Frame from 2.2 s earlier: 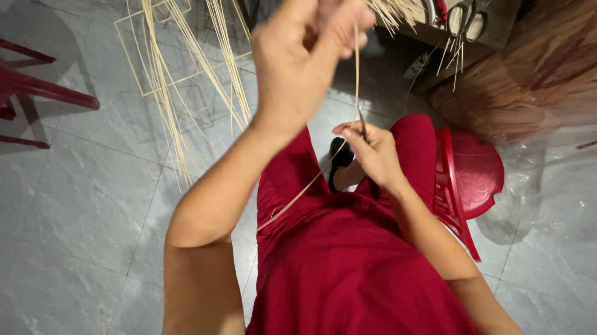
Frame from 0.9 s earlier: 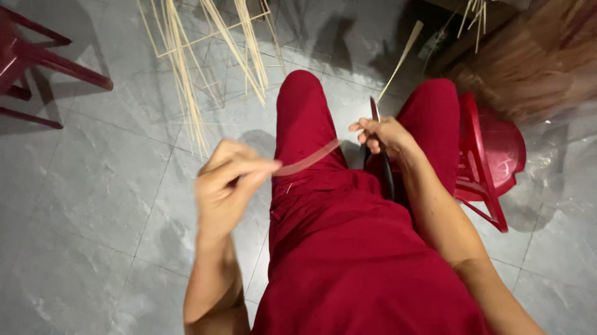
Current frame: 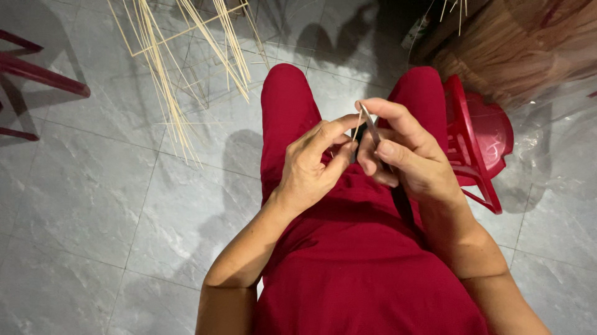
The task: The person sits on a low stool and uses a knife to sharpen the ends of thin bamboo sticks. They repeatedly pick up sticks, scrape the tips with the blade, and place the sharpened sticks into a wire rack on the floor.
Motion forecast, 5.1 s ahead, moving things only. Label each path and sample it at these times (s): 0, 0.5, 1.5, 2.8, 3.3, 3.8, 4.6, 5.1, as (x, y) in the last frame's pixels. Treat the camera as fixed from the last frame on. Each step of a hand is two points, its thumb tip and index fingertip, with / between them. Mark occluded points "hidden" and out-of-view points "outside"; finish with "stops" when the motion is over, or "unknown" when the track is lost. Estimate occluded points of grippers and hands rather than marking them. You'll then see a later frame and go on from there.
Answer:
knife with black handle: (388, 164) (383, 173) (387, 178) (390, 177) (391, 177) (387, 174) (389, 165) (385, 167)
long thin bamboo strip: (356, 130) (354, 131) (363, 130) (369, 126) (368, 125) (366, 120) (368, 114) (363, 119)
left hand: (351, 144)/(357, 115) (355, 135)/(354, 122) (362, 132)/(362, 117) (366, 130)/(368, 114) (366, 128)/(367, 113) (364, 126)/(365, 109) (366, 119)/(363, 111) (360, 120)/(356, 119)
right hand: (383, 142)/(362, 100) (379, 149)/(357, 115) (387, 158)/(371, 120) (392, 161)/(376, 121) (391, 160)/(375, 122) (387, 156)/(372, 120) (397, 134)/(377, 107) (389, 140)/(369, 114)

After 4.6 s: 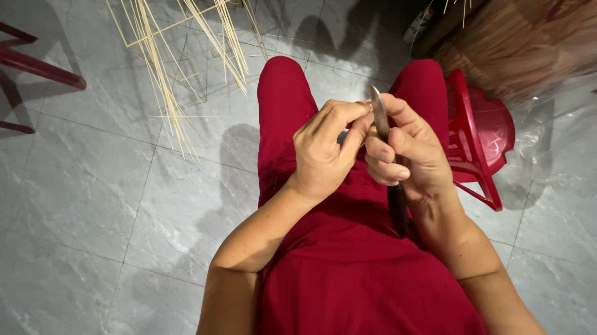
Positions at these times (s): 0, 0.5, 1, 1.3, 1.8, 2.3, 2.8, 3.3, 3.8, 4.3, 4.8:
knife with black handle: (391, 162) (386, 164) (385, 156) (390, 156) (387, 155) (381, 168) (355, 160) (356, 156) (362, 157) (379, 136) (369, 142)
long thin bamboo strip: (369, 109) (364, 114) (355, 111) (350, 105) (361, 115) (368, 113) (342, 114) (333, 127) (344, 131) (342, 138) (332, 145)
left hand: (368, 114)/(364, 106) (361, 115)/(357, 114) (347, 101)/(345, 101) (327, 92)/(326, 93) (322, 140)/(324, 142) (314, 176)/(328, 182) (305, 164)/(313, 161) (311, 155)/(322, 156) (326, 154)/(335, 162) (320, 171)/(327, 176) (330, 150)/(339, 149)
right hand: (400, 130)/(379, 101) (391, 136)/(371, 109) (384, 133)/(375, 91) (381, 124)/(370, 93) (385, 115)/(355, 105) (369, 144)/(347, 123) (338, 141)/(324, 127) (338, 139)/(328, 126) (343, 148)/(333, 142) (362, 118)/(357, 115) (351, 124)/(350, 121)

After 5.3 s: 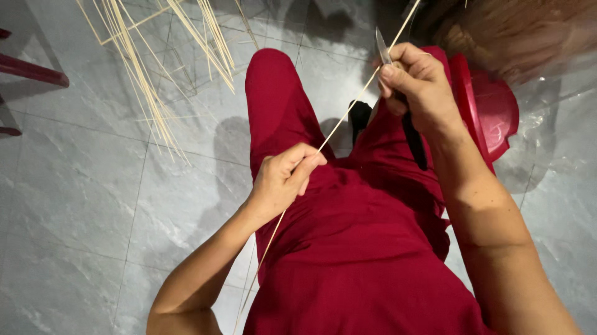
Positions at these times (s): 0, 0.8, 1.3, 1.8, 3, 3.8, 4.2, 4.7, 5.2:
knife with black handle: (401, 100) (382, 115) (365, 125) (381, 99) (404, 74) (364, 106) (364, 99) (410, 69) (389, 78)
long thin bamboo strip: (322, 147) (327, 131) (323, 127) (317, 133) (298, 144) (308, 126) (304, 130) (298, 143) (287, 147)
left hand: (318, 154)/(323, 160) (323, 135)/(331, 135) (321, 131)/(328, 131) (318, 135)/(327, 130) (291, 150)/(300, 147) (310, 123)/(318, 125) (303, 134)/(311, 135) (294, 149)/(304, 148) (310, 118)/(320, 117)
right hand: (382, 68)/(379, 66) (358, 93)/(350, 89) (342, 106)/(334, 106) (361, 72)/(355, 72) (386, 36)/(381, 38) (338, 86)/(331, 87) (341, 80)/(337, 81) (393, 33)/(390, 36) (367, 50)/(362, 48)

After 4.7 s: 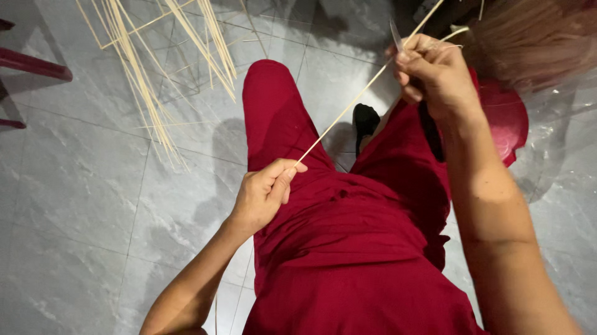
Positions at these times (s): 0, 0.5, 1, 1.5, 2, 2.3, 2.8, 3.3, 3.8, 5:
knife with black handle: (417, 93) (394, 102) (404, 97) (364, 157) (345, 131) (326, 140) (365, 111) (348, 134) (343, 133) (390, 83)
long thin bamboo strip: (298, 163) (286, 167) (266, 174) (250, 172) (283, 73) (231, 36) (350, 46) (323, 100) (311, 117) (283, 166)
left hand: (293, 169)/(304, 167) (311, 139)/(321, 137) (277, 160)/(288, 161) (189, 26)/(201, 39) outside outside (241, 144)/(255, 141) (309, 125)/(314, 124) (300, 145)/(308, 146) (278, 176)/(289, 178)
right hand: (400, 55)/(397, 57) (372, 72)/(368, 69) (389, 47)/(385, 46) (335, 127)/(317, 129) (336, 93)/(296, 79) (322, 96)/(284, 66) (352, 68)/(336, 45) (325, 117)/(312, 100) (320, 116)/(311, 113) (368, 42)/(365, 44)

